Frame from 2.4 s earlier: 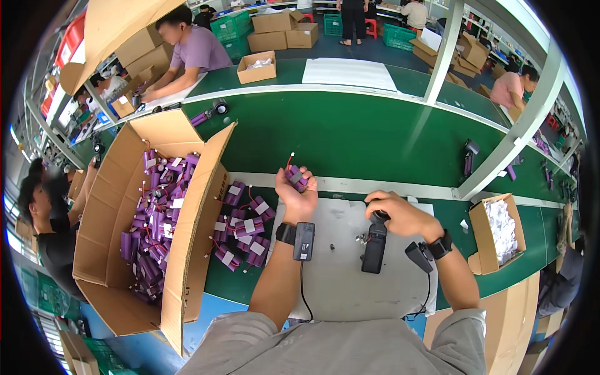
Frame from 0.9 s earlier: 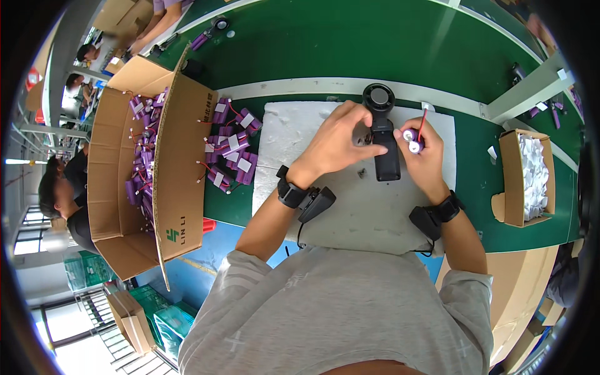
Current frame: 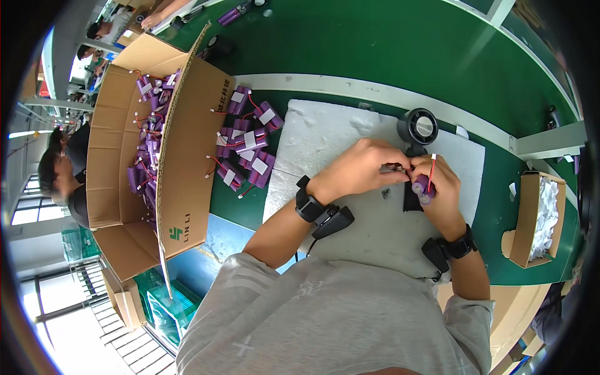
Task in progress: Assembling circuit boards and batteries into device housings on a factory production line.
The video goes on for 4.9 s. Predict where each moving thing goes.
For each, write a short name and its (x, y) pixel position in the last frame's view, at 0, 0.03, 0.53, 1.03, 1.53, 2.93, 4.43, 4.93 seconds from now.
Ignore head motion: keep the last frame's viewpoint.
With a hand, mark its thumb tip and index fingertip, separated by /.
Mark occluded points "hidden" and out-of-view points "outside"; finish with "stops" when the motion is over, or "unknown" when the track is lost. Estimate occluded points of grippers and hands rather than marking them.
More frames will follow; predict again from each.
black handheld fan housing: (416, 157) (416, 157) (412, 156) (403, 167) stops
purple battery pack: (423, 188) (423, 187) (414, 188) (407, 200) (430, 191) (425, 193) hidden hidden
small green circuit board: (394, 168) (393, 167) (393, 161) (387, 170) (383, 163) (383, 162) (390, 154) (391, 155)
left hand: (400, 180)/(405, 168) (399, 179)/(405, 167) (395, 174)/(406, 161) (378, 168)/(395, 164) (385, 176)/(391, 167) (386, 181)/(394, 168) (384, 171)/(393, 151) (382, 170)/(393, 152)
right hand: (415, 176)/(418, 175) (415, 176)/(418, 175) (414, 176)/(413, 173) (401, 187)/(403, 184) (406, 183)/(417, 177) (404, 178)/(404, 172) unknown

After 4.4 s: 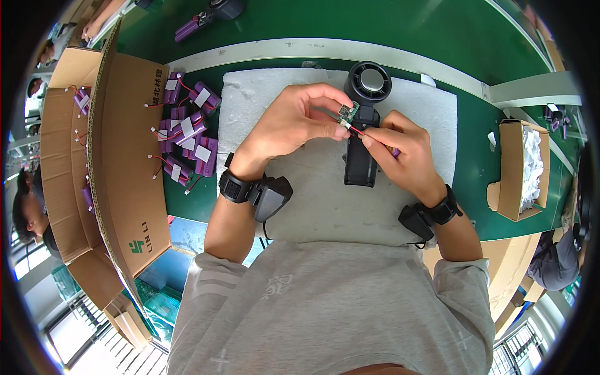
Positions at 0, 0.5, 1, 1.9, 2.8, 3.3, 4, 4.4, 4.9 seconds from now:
purple battery pack: hidden hidden (396, 152) (395, 151) (389, 139) (394, 134) (397, 133) (398, 131) (394, 135)
small green circuit board: (348, 112) (350, 113) (350, 113) (351, 115) (363, 117) (366, 116) stops
left hand: (344, 133)/(351, 109) (341, 132)/(351, 110) (342, 132)/(350, 109) (343, 134)/(353, 112) (343, 123)/(364, 103) (348, 124)/(360, 105) (348, 124)/(363, 112) stops

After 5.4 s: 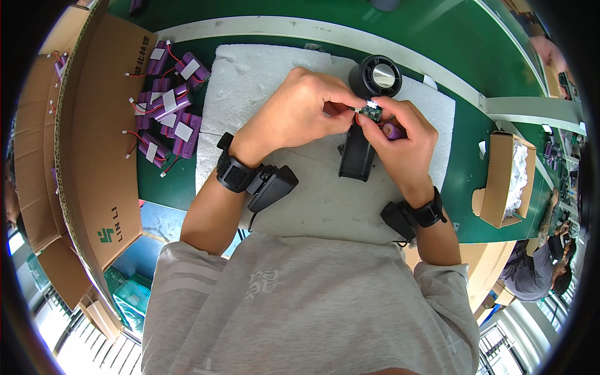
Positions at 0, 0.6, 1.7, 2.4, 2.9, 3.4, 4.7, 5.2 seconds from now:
black handheld fan housing: (362, 125) (362, 125) (361, 121) (361, 120) (361, 121) (367, 119) (363, 106) (355, 108)
purple battery pack: (391, 132) (389, 132) (396, 129) (393, 133) (393, 134) (398, 136) (395, 160) (388, 154)
small green circuit board: (370, 112) (369, 112) (366, 108) (362, 117) (364, 118) (367, 118) (360, 109) (353, 113)
left hand: (345, 114)/(361, 103) (347, 115)/(361, 105) (350, 125)/(345, 118) (351, 131)/(349, 102) (349, 129)/(352, 100) (355, 131)/(355, 105) (347, 120)/(372, 102) (342, 122)/(363, 102)

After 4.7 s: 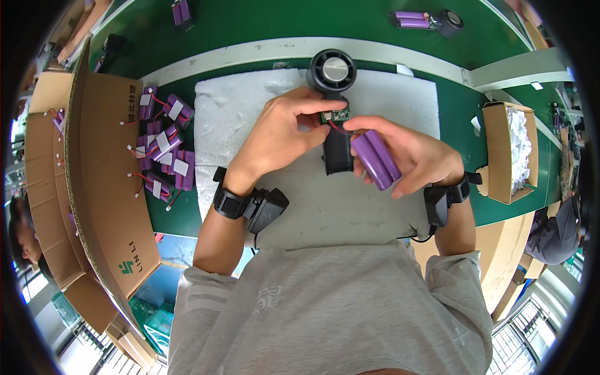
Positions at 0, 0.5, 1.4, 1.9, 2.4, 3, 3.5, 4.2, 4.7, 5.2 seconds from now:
black handheld fan housing: (336, 112) (329, 116) (332, 112) (331, 115) (333, 112) (332, 113) (335, 107) (341, 103) outside hidden
purple battery pack: (376, 159) (369, 154) (346, 161) (337, 157) (338, 152) (337, 153) (336, 147) (337, 144) hidden hidden
left hand: (325, 129)/(344, 107) (321, 132)/(337, 108) (326, 132)/(339, 113) (322, 128)/(339, 111) (320, 128)/(340, 110) (326, 135)/(340, 110) (330, 149)/(339, 110) (334, 140)/(346, 101) (336, 129)/(339, 104) (337, 125)/(339, 105)
right hand: (388, 196)/(347, 128) (382, 190)/(346, 130) (356, 193)/(338, 125) (347, 178)/(337, 142) (350, 174)/(339, 145) (345, 175)/(344, 155) (340, 171)/(335, 126) (341, 161)/(339, 122) (406, 1)/outside outside

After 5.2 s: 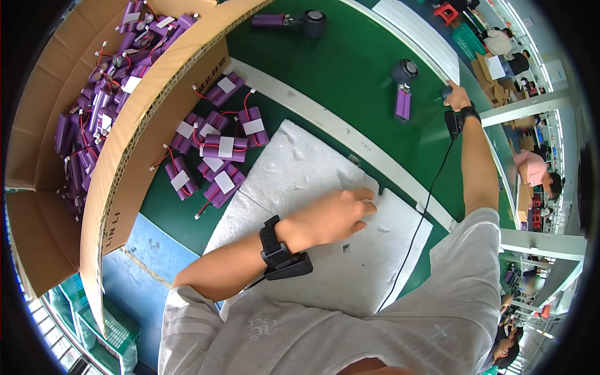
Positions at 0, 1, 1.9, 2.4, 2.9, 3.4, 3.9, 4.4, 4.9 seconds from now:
black handheld fan housing: (449, 93) (374, 231) (372, 236) (380, 231) (380, 229) (378, 227) (380, 227) (378, 227) (377, 231)
purple battery pack: (253, 127) (253, 127) (399, 184) (376, 251) (374, 258) (374, 260) (374, 262) (374, 264) (378, 253)
small green circuit board: hidden (387, 219) (378, 219) (368, 216) (365, 225) (362, 229) (363, 224) (360, 220) (362, 225)
left hand: (362, 225)/(371, 211) (377, 233)/(376, 213) (372, 227)/(375, 217) (358, 231)/(371, 221) (357, 233)/(370, 225) (348, 225)/(368, 228) (356, 229)/(369, 227) (355, 228)/(366, 227) (363, 241)/(366, 233)
right hand: (446, 102)/(448, 81) (394, 175)/(410, 189) (452, 172)/(437, 173) (386, 238)/(386, 237) (366, 235)/(373, 227) (364, 237)/(369, 234) (363, 237)/(370, 232) (377, 251)/(379, 242) (388, 237)/(380, 241)

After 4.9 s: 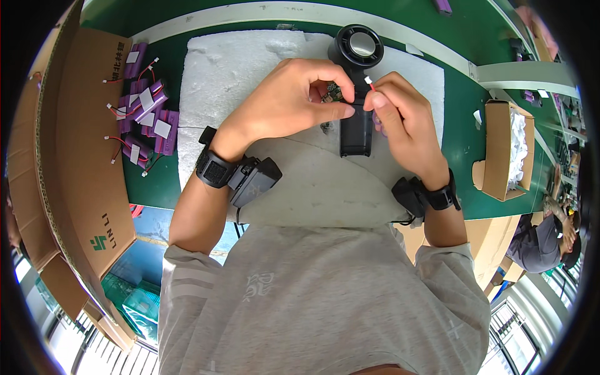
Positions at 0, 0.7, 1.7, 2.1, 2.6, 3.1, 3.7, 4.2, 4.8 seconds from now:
purple battery pack: (378, 123) hidden (376, 136) stops
small green circuit board: (333, 93) (333, 88) (342, 92) (343, 93) (343, 93) (353, 90) (360, 89) stops
left hand: (346, 113)/(345, 102) (348, 107)/(347, 98) (341, 111)/(356, 94) (340, 112)/(354, 95) (341, 109)/(355, 90) (338, 104)/(355, 82) (343, 100)/(353, 78) (342, 100)/(352, 85) (339, 99)/(350, 87)
right hand: (376, 94)/(373, 106) (363, 105)/(365, 103) (355, 113)/(357, 108) (357, 112)/(359, 109) (357, 110)/(359, 108) (360, 106)/(360, 98) (360, 101)/(364, 73) (361, 100)/(363, 75) (358, 100)/(360, 77)

